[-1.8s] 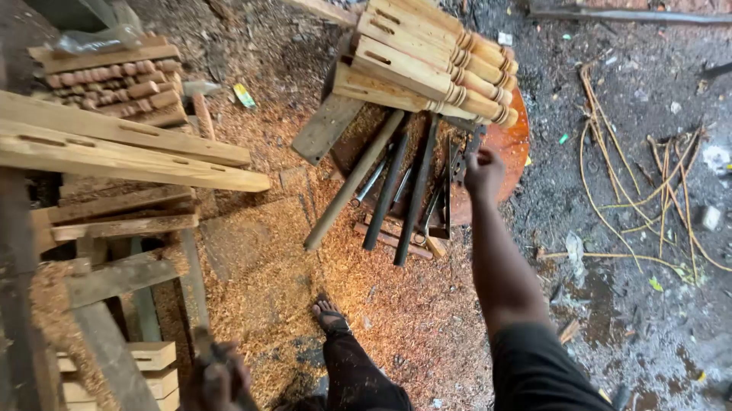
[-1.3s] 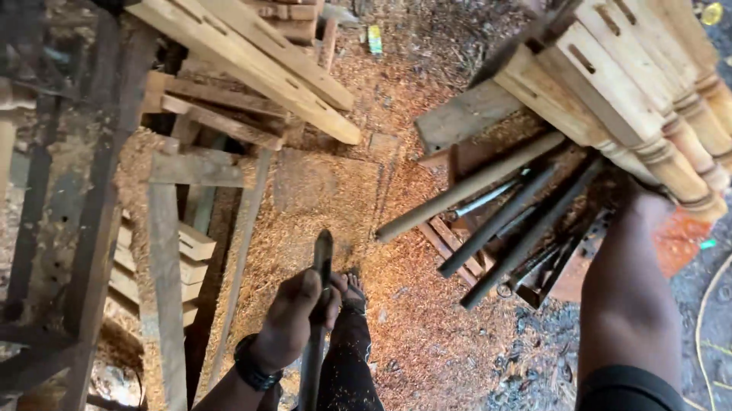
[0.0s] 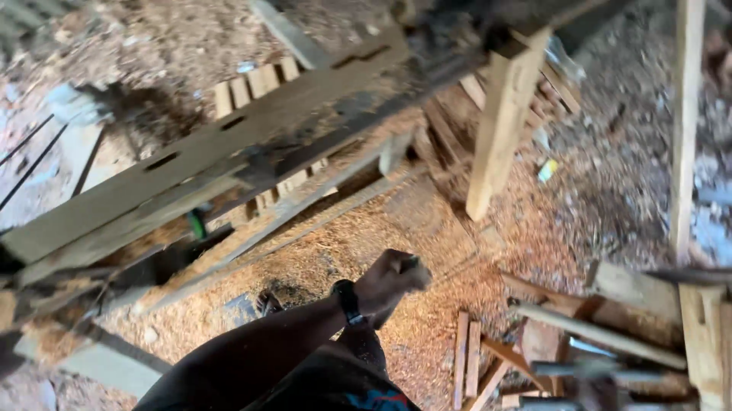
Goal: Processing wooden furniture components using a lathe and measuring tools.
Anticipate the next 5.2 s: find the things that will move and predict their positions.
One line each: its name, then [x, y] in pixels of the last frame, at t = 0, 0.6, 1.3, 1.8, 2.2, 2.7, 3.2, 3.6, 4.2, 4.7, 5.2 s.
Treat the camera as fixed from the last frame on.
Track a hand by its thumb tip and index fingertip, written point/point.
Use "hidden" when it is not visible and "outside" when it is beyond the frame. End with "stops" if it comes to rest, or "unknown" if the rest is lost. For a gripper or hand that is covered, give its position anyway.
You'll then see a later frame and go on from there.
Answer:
long dark-handled turning chisel: hidden [287, 332] [150, 350] [74, 391] outside outside outside outside outside [40, 395] outside
dark rectangular sharpening stone: [414, 274] [382, 228] [247, 281] [272, 265] [260, 270] [239, 277] [253, 272] [247, 268] [241, 276] [231, 275] [237, 272]
left hand: [424, 274]/[428, 282] [239, 311]/[246, 329] [1, 385]/[57, 322] [37, 347]/[46, 316] outside outside outside outside outside outside outside

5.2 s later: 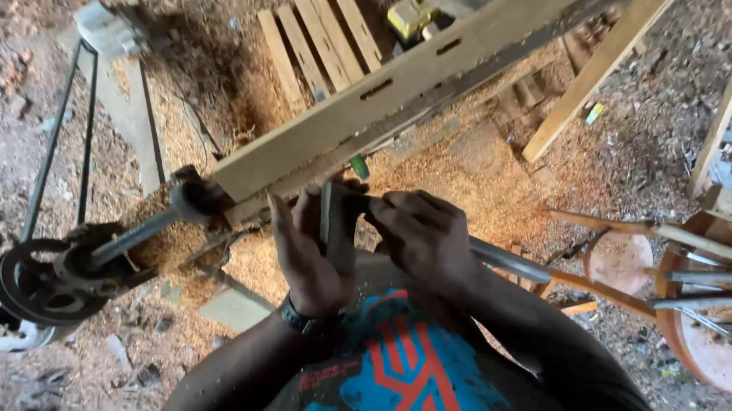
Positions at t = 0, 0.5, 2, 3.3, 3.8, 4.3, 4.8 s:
long dark-handled turning chisel: [463, 244] [457, 261] [427, 249] [445, 249] [455, 221] [452, 210] [387, 233]
dark rectangular sharpening stone: [340, 223] [333, 215] [334, 204] [333, 197] [331, 194] [320, 188] [310, 186]
left hand: [272, 198]/[329, 180] [265, 186]/[325, 170] [266, 170]/[335, 156] [269, 172]/[329, 149] [262, 164]/[318, 158] [240, 164]/[306, 139] [240, 165]/[297, 137]
right hand: [372, 217]/[366, 212] [365, 242]/[374, 246] [376, 232]/[366, 234] [359, 227]/[355, 222] [357, 217]/[360, 205] [348, 192]/[347, 185] [348, 214]/[352, 215]

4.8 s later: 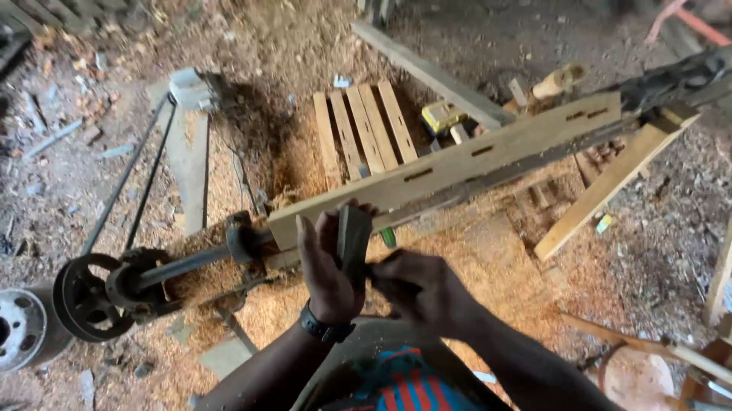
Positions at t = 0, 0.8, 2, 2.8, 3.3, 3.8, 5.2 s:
long dark-handled turning chisel: [417, 297] [440, 275] [457, 289] [381, 293] [368, 306] [351, 267] [364, 261]
dark rectangular sharpening stone: [353, 243] [357, 241] [346, 233] [292, 274] [289, 279] [279, 279] [307, 311]
left hand: [300, 216]/[350, 200] [304, 218]/[349, 208] [293, 220]/[340, 200] [333, 276]/[310, 264] [319, 273]/[299, 264] [310, 270]/[297, 257] [321, 322]/[322, 321]
right hand: [384, 274]/[387, 275] [392, 253]/[388, 265] [375, 269]/[373, 267] [364, 261]/[360, 258] [347, 266]/[343, 267] [355, 253]/[344, 244] [312, 317]/[291, 291]

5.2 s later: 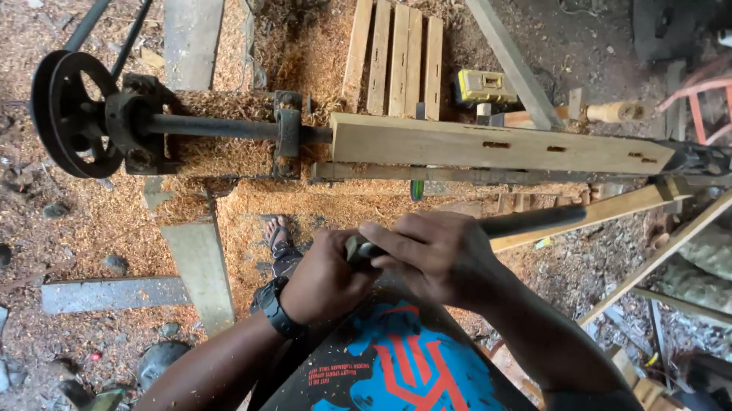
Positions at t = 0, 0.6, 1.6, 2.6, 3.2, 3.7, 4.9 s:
long dark-handled turning chisel: [480, 229] [496, 235] [477, 223] [498, 235] [497, 226] [513, 233] [426, 273]
dark rectangular sharpening stone: [359, 251] [363, 251] [363, 231] [377, 233] [377, 232] [385, 231] [356, 263]
left hand: [372, 269]/[374, 269] [370, 258]/[381, 259] [373, 255]/[374, 256] [381, 252]/[382, 252] [386, 256]/[385, 252] [387, 247]/[392, 246] [415, 279]/[387, 265]
right hand: [382, 264]/[370, 227] [400, 250]/[388, 217] [381, 242]/[373, 211] [408, 242]/[398, 210] [398, 244]/[389, 211] [414, 245]/[405, 210] [414, 272]/[412, 252]

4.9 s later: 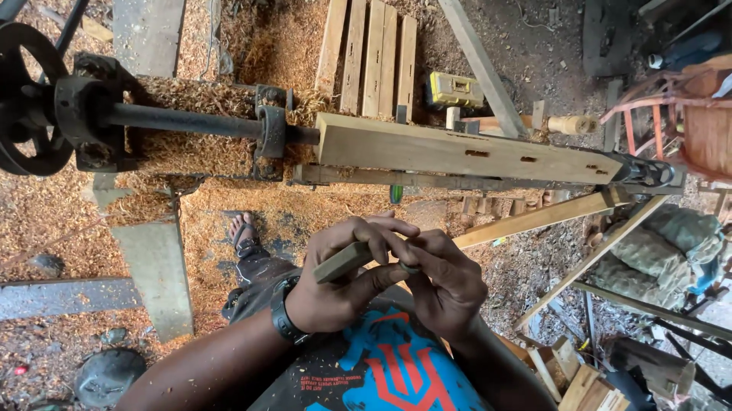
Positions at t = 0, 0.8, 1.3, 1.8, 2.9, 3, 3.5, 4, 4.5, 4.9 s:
long dark-handled turning chisel: [412, 272] [400, 273] [402, 265] [434, 299] [486, 271] [482, 283] [477, 298] [485, 285] [473, 293] [477, 292]
dark rectangular sharpening stone: [343, 261] [339, 241] [340, 215] [338, 222] [355, 232] [354, 231] [354, 237] [358, 232] [355, 232] [353, 225]
left hand: [404, 279]/[377, 264] [396, 255]/[378, 251] [355, 218]/[374, 214] [297, 191]/[358, 168] [325, 182]/[384, 180] [330, 182]/[386, 181] [337, 180]/[386, 186] [349, 182]/[387, 184] [344, 175]/[384, 182] [342, 167]/[380, 171]
right hand: [398, 271]/[399, 251] [395, 286]/[382, 259] [396, 271]/[383, 242] [369, 265]/[356, 250] [393, 244]/[384, 234] [392, 252]/[381, 243] [386, 278]/[372, 255] [400, 258]/[385, 237] [394, 273]/[392, 275] [397, 259]/[387, 254]

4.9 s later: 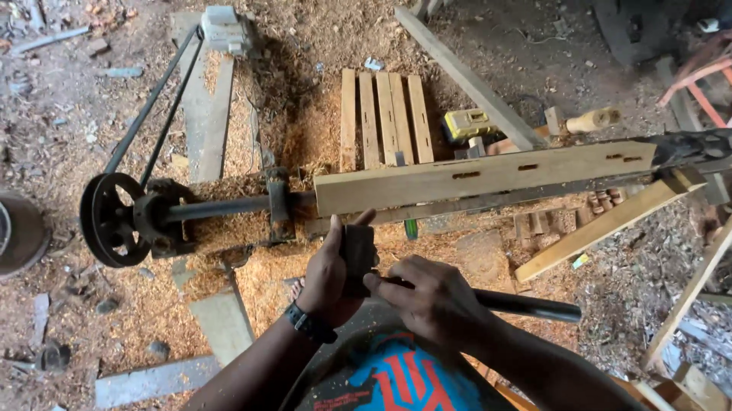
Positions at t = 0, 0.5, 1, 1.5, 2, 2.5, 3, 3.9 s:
long dark-handled turning chisel: [478, 298] [480, 276] [475, 283] [477, 305] [477, 307] [484, 288] [483, 296] [476, 312]
left hand: [334, 214]/[373, 209] [334, 213]/[373, 210] [336, 218]/[381, 213] [342, 220]/[384, 215] [339, 224]/[384, 221] [346, 224]/[389, 221] [345, 223]/[388, 224] [340, 223]/[385, 220]
right hand: [396, 281]/[387, 278] [395, 271]/[378, 268] [389, 266]/[387, 260] [396, 275]/[399, 279] [394, 290]/[380, 283] [401, 280]/[381, 266] [394, 274]/[381, 267] [399, 291]/[381, 279]

